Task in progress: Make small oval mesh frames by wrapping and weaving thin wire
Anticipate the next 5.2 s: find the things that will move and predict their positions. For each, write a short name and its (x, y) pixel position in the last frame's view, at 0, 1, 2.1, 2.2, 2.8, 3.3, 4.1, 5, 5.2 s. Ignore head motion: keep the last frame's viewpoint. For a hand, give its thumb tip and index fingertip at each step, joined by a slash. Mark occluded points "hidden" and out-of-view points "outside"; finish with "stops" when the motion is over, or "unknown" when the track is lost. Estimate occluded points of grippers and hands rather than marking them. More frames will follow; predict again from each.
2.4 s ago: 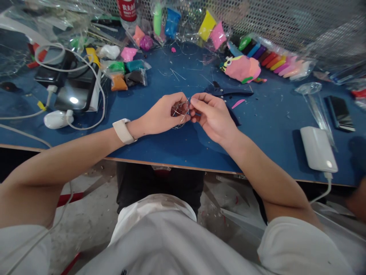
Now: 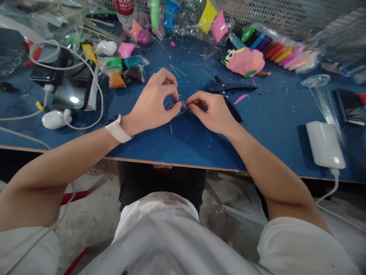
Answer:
left hand: (182, 105)/(174, 103) (180, 95)/(178, 99) (180, 97)/(177, 104) (180, 98)/(179, 105) (183, 99)/(181, 105) (185, 95)/(177, 105) (186, 92)/(178, 103) (184, 98)/(178, 106) (181, 99)/(177, 106)
right hand: (184, 106)/(184, 107) (186, 102)/(184, 105) (189, 116)/(184, 114) (189, 120)/(184, 114) (187, 125)/(184, 116) (184, 120)/(187, 116) (185, 112)/(183, 108) (187, 111)/(186, 113) (187, 111)/(187, 114)

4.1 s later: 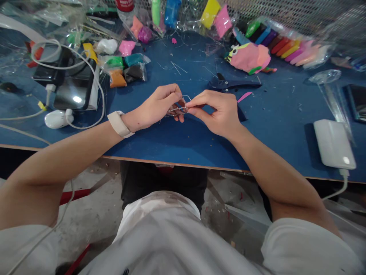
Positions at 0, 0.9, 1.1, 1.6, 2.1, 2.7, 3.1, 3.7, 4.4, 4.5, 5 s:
left hand: (188, 90)/(179, 102) (185, 97)/(179, 105) (183, 98)/(179, 104) (183, 98)/(179, 104) (184, 99)/(180, 105) (184, 95)/(179, 101) (185, 92)/(178, 101) (185, 97)/(180, 104) (187, 98)/(180, 105) (187, 98)/(181, 105) (182, 97)/(176, 106)
right hand: (186, 111)/(185, 107) (188, 110)/(187, 112) (188, 110)/(189, 113) (192, 108)/(187, 111) (195, 107)/(192, 115) (192, 105)/(189, 103) (190, 108)/(189, 109) (184, 114)/(182, 113) (183, 116)/(194, 113) (185, 118)/(194, 115) (186, 113)/(189, 110)

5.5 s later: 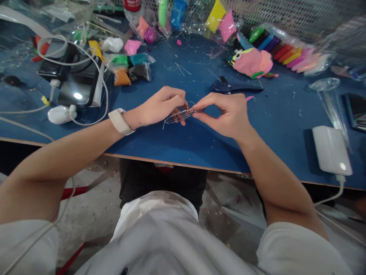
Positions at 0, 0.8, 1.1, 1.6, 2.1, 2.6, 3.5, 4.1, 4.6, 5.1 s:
oval silver wire mesh frame: (179, 116) (178, 115) (178, 115) (177, 115) (178, 114) (177, 113) (211, 85) (205, 86) (197, 104) (199, 114)
left hand: (192, 98)/(176, 106) (188, 99)/(178, 111) (188, 97)/(179, 111) (189, 96)/(179, 111) (184, 100)/(178, 115) (184, 98)/(173, 109) (183, 97)/(181, 86) (191, 91)/(181, 91) (199, 115)/(193, 107) (197, 110)/(192, 107)
right hand: (190, 115)/(190, 111) (188, 117)/(188, 109) (191, 109)/(188, 110) (192, 111)/(189, 106) (192, 108)/(190, 109) (189, 110)/(185, 110) (202, 92)/(197, 101) (199, 94)/(201, 109) (193, 100)/(195, 115) (193, 102)/(191, 115)

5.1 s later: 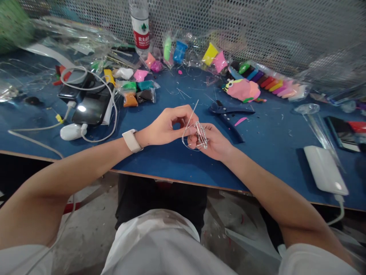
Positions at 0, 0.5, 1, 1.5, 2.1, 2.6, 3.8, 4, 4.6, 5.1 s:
oval silver wire mesh frame: (200, 135) (197, 126) (197, 121) (195, 106) (199, 106) (197, 108) (195, 107) (195, 107) (193, 109) (188, 110)
left hand: (198, 133)/(193, 129) (199, 125)/(194, 121) (200, 121)/(191, 124) (196, 115)/(183, 120) (191, 118)/(185, 122) (186, 120)/(183, 124) (200, 116)/(190, 124) (202, 118)/(191, 124) (200, 124)/(186, 124) (192, 130)/(185, 122)
right hand: (195, 125)/(192, 135) (196, 121)/(192, 129) (197, 117)/(195, 124) (196, 123)/(203, 112) (188, 120)/(196, 111) (193, 124)/(195, 124) (190, 122)/(194, 120) (189, 123)/(193, 120) (196, 125)/(195, 120) (195, 121)/(196, 119)

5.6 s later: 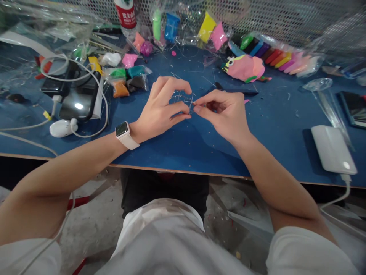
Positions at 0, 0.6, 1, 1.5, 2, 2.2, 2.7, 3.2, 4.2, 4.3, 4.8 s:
oval silver wire mesh frame: (183, 99) (182, 105) (183, 106) (183, 110) (182, 108) (182, 108) (183, 106) (183, 100) (191, 84) (191, 81) (188, 83)
left hand: (189, 121)/(184, 115) (190, 119)/(183, 117) (191, 118)/(184, 117) (183, 111)/(185, 113) (180, 112)/(180, 116) (179, 112)/(180, 116) (184, 117)/(178, 116) (188, 112)/(182, 115) (199, 104)/(189, 105) (201, 106)/(191, 104) (196, 103)/(188, 105)
right hand: (188, 108)/(191, 107) (188, 110)/(193, 110) (186, 110)/(191, 109) (184, 113)/(188, 111) (183, 117)/(186, 113) (182, 117)/(187, 113) (182, 113)/(187, 111) (184, 109)/(189, 109) (193, 97)/(195, 98) (192, 97)/(195, 100) (187, 100)/(191, 102)

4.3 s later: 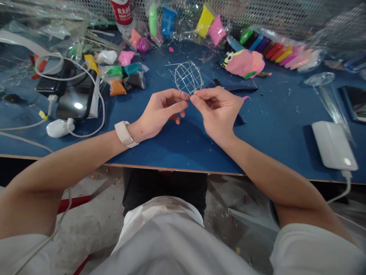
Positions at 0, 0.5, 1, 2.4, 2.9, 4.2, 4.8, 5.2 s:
oval silver wire mesh frame: (188, 78) (185, 80) (180, 84) (175, 84) (173, 92) (185, 90) (180, 98) (174, 95)
left hand: (198, 103)/(189, 101) (194, 100)/(185, 103) (186, 106)/(185, 104) (186, 93)/(185, 102) (191, 100)/(185, 107) (198, 101)/(191, 106) (187, 98)/(187, 104) (193, 99)/(180, 113)
right hand: (189, 94)/(192, 97) (184, 97)/(188, 99) (182, 98)/(185, 101) (186, 102)/(184, 103) (188, 98)/(185, 102) (196, 93)/(196, 94) (191, 100)/(193, 102) (184, 104)/(191, 106)

